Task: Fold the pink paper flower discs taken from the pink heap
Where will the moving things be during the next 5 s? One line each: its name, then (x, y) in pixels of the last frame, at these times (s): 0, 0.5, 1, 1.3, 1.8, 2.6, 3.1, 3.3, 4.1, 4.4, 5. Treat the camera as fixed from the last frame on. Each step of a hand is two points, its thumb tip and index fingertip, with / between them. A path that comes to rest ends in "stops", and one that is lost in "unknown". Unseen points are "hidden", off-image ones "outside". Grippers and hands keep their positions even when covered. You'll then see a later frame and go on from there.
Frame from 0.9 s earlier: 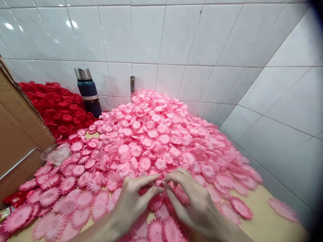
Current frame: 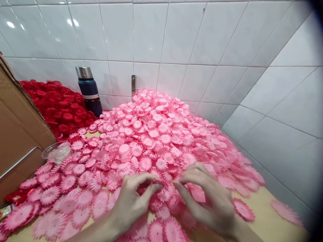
left hand: (160, 184)/(164, 188) (158, 185)/(156, 199) (160, 185)/(159, 205) (163, 189)/(164, 200) (161, 185)/(162, 185) (159, 185)/(154, 202) (163, 189)/(162, 201) (164, 191)/(163, 199) (159, 181)/(158, 191) (163, 189)/(167, 186) (159, 185)/(153, 200)
right hand: (180, 182)/(177, 184) (164, 198)/(161, 194) (165, 190)/(165, 186) (173, 184)/(170, 183) (182, 169)/(185, 165) (167, 193)/(166, 191) (169, 190)/(163, 188) (172, 189)/(167, 196) (184, 161)/(188, 156) (170, 184)/(164, 182) (165, 193)/(162, 188)

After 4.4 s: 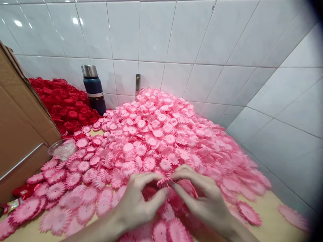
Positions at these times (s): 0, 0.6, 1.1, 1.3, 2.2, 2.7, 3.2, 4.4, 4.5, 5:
left hand: (168, 189)/(172, 186) (164, 184)/(157, 200) (163, 185)/(154, 202) (165, 186)/(154, 202) (168, 186)/(169, 192) (167, 188)/(168, 197) (166, 190)/(167, 198) (170, 189)/(168, 187) (168, 187)/(167, 189) (165, 185)/(160, 201)
right hand: (175, 184)/(169, 182) (170, 193)/(168, 187) (169, 194)/(167, 187) (173, 191)/(167, 188) (177, 184)/(179, 194) (179, 183)/(182, 193) (178, 184)/(170, 180) (175, 185)/(169, 183) (175, 184)/(170, 181) (170, 193)/(169, 185)

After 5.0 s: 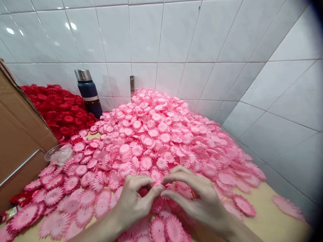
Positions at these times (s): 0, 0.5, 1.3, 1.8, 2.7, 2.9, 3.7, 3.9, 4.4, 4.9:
pink paper flower disc: (157, 183) (165, 185) (164, 184) (165, 185) (165, 185) (168, 187) (162, 183) (160, 180) (160, 182) (163, 183)
left hand: (161, 184)/(157, 200) (166, 191)/(165, 194) (159, 191)/(158, 199) (164, 189)/(166, 200) (164, 189)/(166, 196) (163, 191)/(162, 204) (162, 185)/(163, 188) (160, 182)/(157, 195) (163, 185)/(161, 194) (160, 187)/(165, 192)
right hand: (166, 191)/(163, 183) (174, 185)/(168, 187) (173, 183)/(169, 184) (172, 189)/(163, 181) (176, 189)/(168, 185) (178, 182)/(172, 180) (172, 186)/(167, 179) (171, 189)/(167, 182) (168, 191)/(163, 185) (171, 190)/(161, 187)

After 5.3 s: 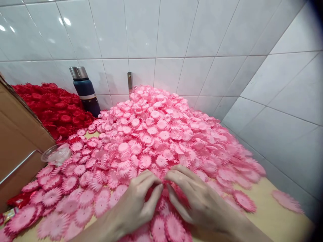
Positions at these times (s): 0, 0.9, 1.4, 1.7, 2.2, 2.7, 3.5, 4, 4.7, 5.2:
pink paper flower disc: (164, 183) (168, 179) (163, 177) (160, 180) (174, 215) stops
pink paper flower disc: (244, 201) (244, 201) (244, 201) (244, 201) (244, 201) (244, 201) hidden hidden (154, 164) (153, 162)
left hand: (161, 186)/(165, 193) (159, 188)/(161, 199) (161, 181)/(162, 188) (165, 184)/(164, 183) (149, 168)/(152, 157) (149, 179)/(159, 170) (155, 183)/(160, 167) (166, 197)/(166, 171) (156, 176)/(152, 157) (151, 168)/(154, 165)
right hand: (172, 185)/(163, 184) (177, 173)/(170, 168) (171, 178)/(169, 175) (168, 181)/(164, 177) (169, 218)/(170, 210) (184, 211)/(187, 222) unknown

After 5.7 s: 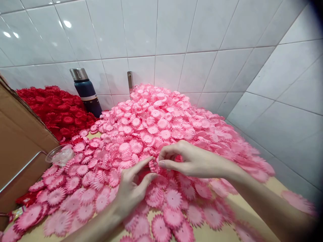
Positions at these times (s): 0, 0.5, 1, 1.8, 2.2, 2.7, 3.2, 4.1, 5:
pink paper flower disc: (154, 165) (155, 167) (155, 168) (153, 165) (152, 167) (153, 164) (158, 163) (162, 168) (157, 172)
left hand: (155, 173)/(155, 158) (155, 177)/(156, 159) (159, 179)/(158, 157) (155, 174)/(154, 158) (155, 175)/(156, 159) (155, 169)/(155, 173) (144, 166)/(147, 177) (162, 182)/(160, 166) (159, 179)/(158, 163)
right hand: (160, 165)/(163, 171) (156, 177)/(161, 179) (157, 174)/(158, 175) (157, 170)/(160, 171) (153, 173)/(156, 176) (154, 173)/(160, 175) (171, 157)/(180, 159) (167, 171)/(175, 177) (160, 180)/(161, 180)

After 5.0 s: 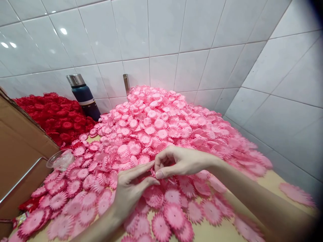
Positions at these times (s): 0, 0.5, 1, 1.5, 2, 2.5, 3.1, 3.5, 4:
pink paper flower disc: (154, 171) (153, 167) (154, 164) (154, 162) (150, 163) (152, 162) (145, 163) (149, 168) (152, 166)
left hand: (157, 179)/(155, 163) (156, 174)/(152, 180) (146, 170)/(147, 182) (147, 168)/(149, 176) (148, 170)/(152, 177) (150, 171)/(153, 184) (142, 164)/(149, 167) (151, 170)/(148, 160) (154, 172)/(149, 164)
right hand: (156, 179)/(159, 179) (156, 175)/(158, 176) (163, 162)/(171, 164) (164, 160)/(166, 163) (155, 163)/(153, 160) (157, 161)/(153, 158) (184, 203)/(178, 206) (163, 190)/(169, 188) (154, 172)/(148, 159)

